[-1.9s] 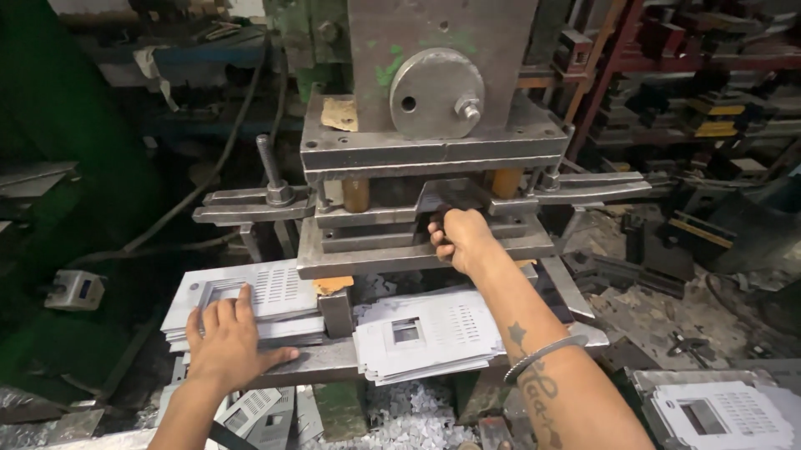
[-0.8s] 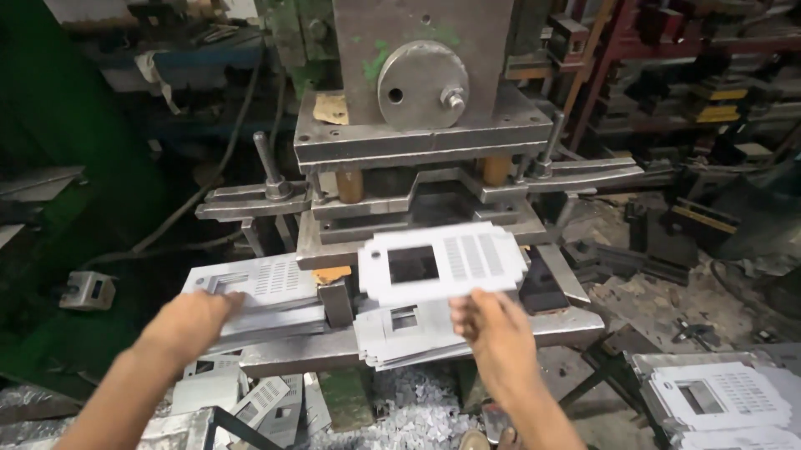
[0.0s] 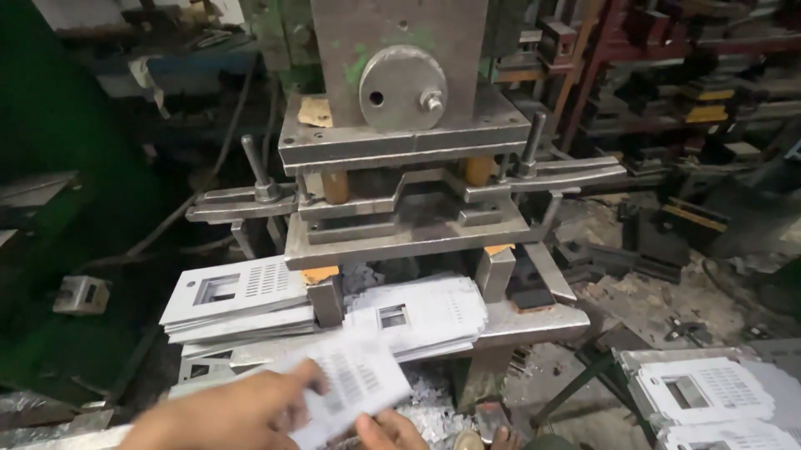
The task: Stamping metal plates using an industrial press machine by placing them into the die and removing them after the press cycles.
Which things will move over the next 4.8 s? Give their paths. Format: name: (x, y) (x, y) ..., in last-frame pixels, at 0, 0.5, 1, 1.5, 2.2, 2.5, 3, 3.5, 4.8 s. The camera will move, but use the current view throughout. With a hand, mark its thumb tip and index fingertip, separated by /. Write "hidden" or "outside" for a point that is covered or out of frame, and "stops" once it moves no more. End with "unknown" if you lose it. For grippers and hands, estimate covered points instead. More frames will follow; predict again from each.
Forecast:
slotted metal plate: (319, 394) (411, 233) (416, 206) (414, 203) (414, 203) (414, 202) (410, 213) (417, 292) (408, 328)
slotted metal plate: (238, 288) (238, 288) (238, 288) (238, 288) (238, 288) (238, 288) (238, 288) (238, 288) (208, 312)
left hand: outside/(318, 397) (275, 358)/(232, 287) (281, 364)/(228, 290) (281, 360)/(226, 291) (280, 354)/(227, 288) (278, 353)/(226, 289) (270, 347)/(225, 289) (209, 329)/(231, 288) (190, 340)/(196, 324)
right hand: (356, 415)/(342, 401) (434, 235)/(424, 241) (417, 217)/(405, 219) (421, 218)/(412, 217) (416, 218)/(407, 220) (416, 215)/(408, 219) (420, 213)/(407, 211) (457, 313)/(450, 322) unknown

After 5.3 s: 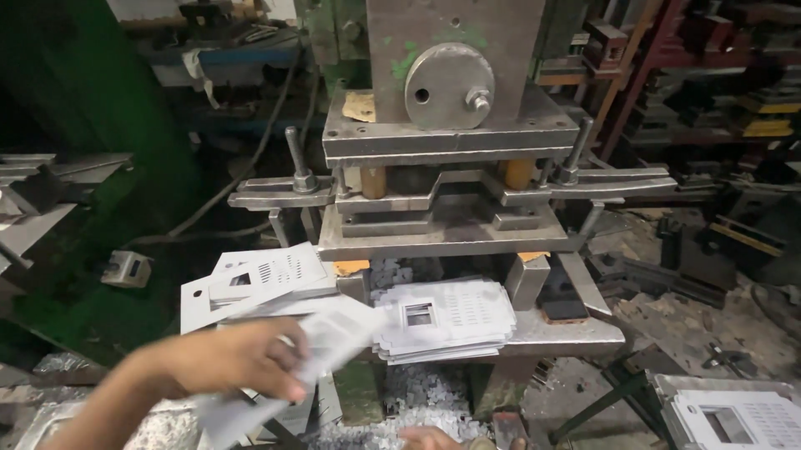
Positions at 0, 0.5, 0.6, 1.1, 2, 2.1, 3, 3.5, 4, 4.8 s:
slotted metal plate: (294, 363) (420, 336) (441, 312) (456, 201) (455, 198) (455, 200) (453, 302) (442, 307) stops
slotted metal plate: (255, 284) (255, 284) (255, 284) (255, 284) (255, 284) (255, 284) (257, 280) (281, 310) (437, 311) (453, 197)
left hand: (303, 392)/(306, 359) (310, 300)/(298, 269) (302, 305)/(278, 262) (298, 338)/(269, 264) (299, 339)/(267, 264) (300, 338)/(267, 264) (237, 317)/(260, 284) (290, 325)/(274, 302) (364, 363)/(360, 277) (314, 342)/(281, 268)
right hand: (424, 437)/(398, 425) (453, 350)/(443, 355) (470, 338)/(459, 344) (465, 207)/(454, 206) (458, 213)/(455, 209) (458, 214)/(456, 211) (473, 329)/(466, 347) (429, 369)/(438, 395) (459, 329)/(467, 368) (461, 205)/(465, 208)

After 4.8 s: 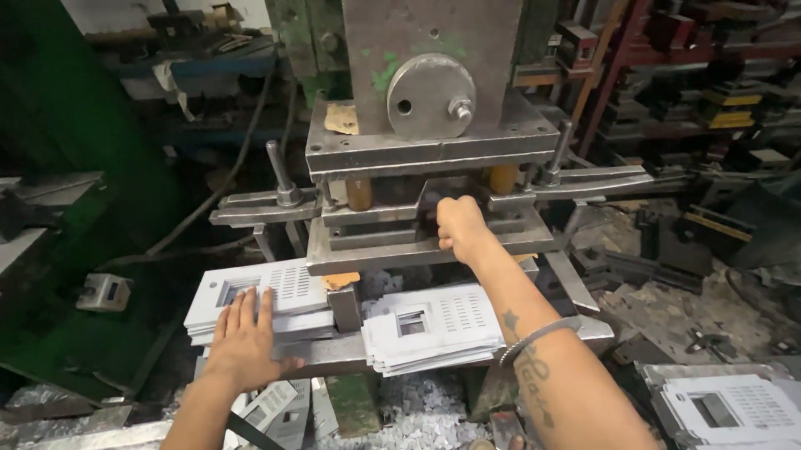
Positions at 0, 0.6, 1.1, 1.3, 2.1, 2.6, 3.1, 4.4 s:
slotted metal plate: (434, 205) (434, 201) (436, 211) (435, 210) (433, 321) (426, 319) stops
slotted metal plate: (257, 290) (257, 290) (257, 290) (257, 290) (255, 292) (356, 388) (430, 226) (437, 207)
left hand: (301, 365)/(262, 290) (298, 360)/(261, 288) (266, 355)/(266, 286) (253, 352)/(265, 286) (237, 329)/(252, 302) (337, 449)/(349, 407) (305, 347)/(257, 280) (305, 348)/(256, 283)
right hand: (443, 213)/(447, 215) (443, 217)/(453, 216) (446, 218)/(454, 216) (448, 219)/(453, 216) (469, 347)/(459, 365) (372, 415)/(379, 383) (452, 228)/(445, 241) (445, 223)/(439, 221)

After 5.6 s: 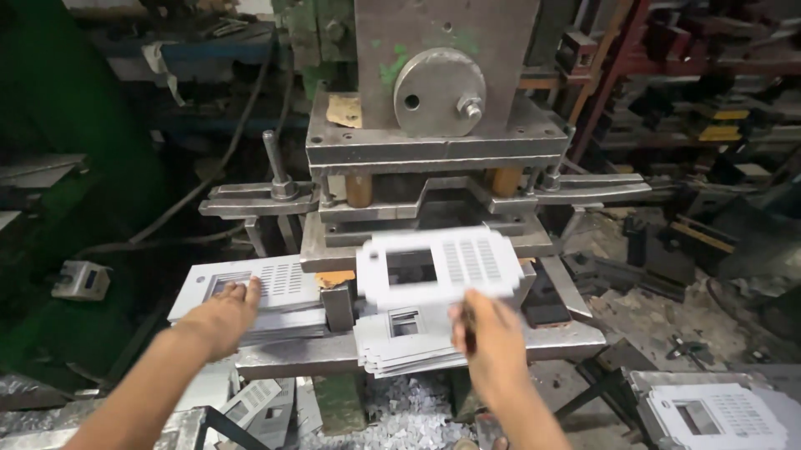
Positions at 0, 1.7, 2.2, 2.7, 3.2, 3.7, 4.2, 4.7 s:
slotted metal plate: (438, 265) (430, 320) stops
slotted metal plate: (245, 285) (244, 288) (243, 300) (335, 431) (447, 252) (472, 226) (436, 226) (436, 206)
left hand: (224, 322)/(252, 277) (215, 318)/(220, 300) (220, 330)/(221, 309) outside (264, 361)/(240, 294) (261, 363)/(241, 291) stops

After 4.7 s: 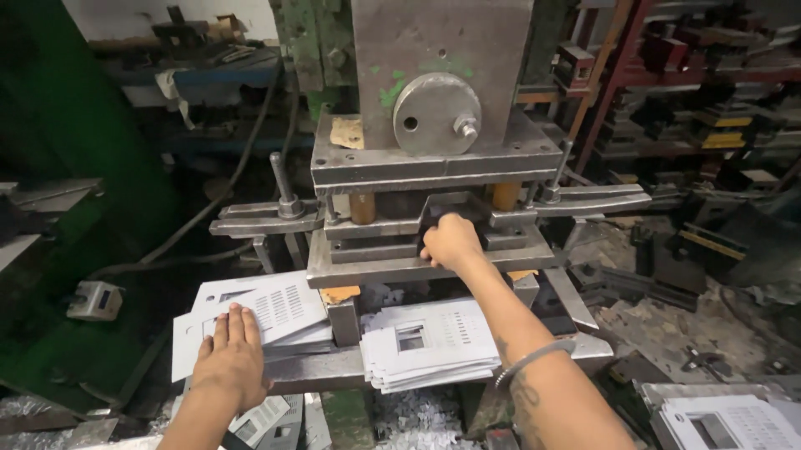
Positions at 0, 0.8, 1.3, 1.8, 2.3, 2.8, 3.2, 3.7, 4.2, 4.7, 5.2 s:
slotted metal plate: (437, 220) (444, 219) (440, 225) (439, 218) (438, 216) (448, 288) (434, 329) stops
slotted metal plate: (250, 321) (250, 321) (240, 318) (236, 313) (241, 307) (232, 382) (329, 407) (431, 264) (440, 221) stops
left hand: (267, 386)/(242, 309) (261, 379)/(243, 307) (201, 351)/(222, 319) (239, 347)/(226, 318) (238, 334)/(234, 319) (213, 435)/(208, 412) outside/(305, 428) (301, 345)/(271, 295) (288, 370)/(264, 301) stops
right hand: (434, 233)/(430, 250) (445, 234)/(438, 231) (446, 233)/(435, 228) (444, 229)/(438, 228) (446, 221)/(436, 226) (478, 317)/(469, 322) (425, 421)/(410, 422) (452, 275)/(444, 275) (441, 236)/(428, 240) (449, 232)/(438, 227) (446, 232)/(435, 230)

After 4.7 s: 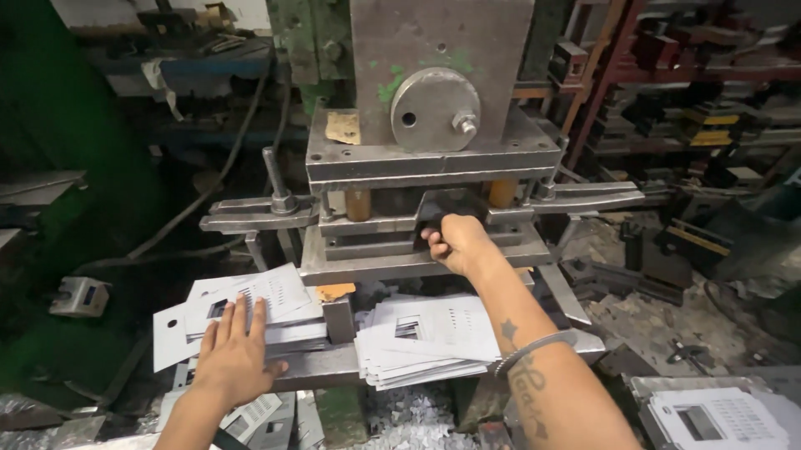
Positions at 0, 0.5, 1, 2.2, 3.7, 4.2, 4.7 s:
slotted metal plate: (434, 216) (432, 215) (437, 222) (429, 322) stops
slotted metal plate: (233, 311) (233, 311) (233, 311) (363, 381) (435, 214) stops
left hand: (282, 367)/(255, 299) (277, 363)/(255, 300) (278, 359)/(257, 301) (348, 422)/(356, 377) (294, 368)/(243, 298) (273, 345)/(245, 292) (270, 353)/(249, 290)
right hand: (443, 228)/(433, 223) (441, 228)/(430, 225) (444, 221)/(438, 218) (432, 371)/(423, 373) (437, 230)/(431, 221) (436, 223)/(431, 222) (447, 222)/(437, 217)

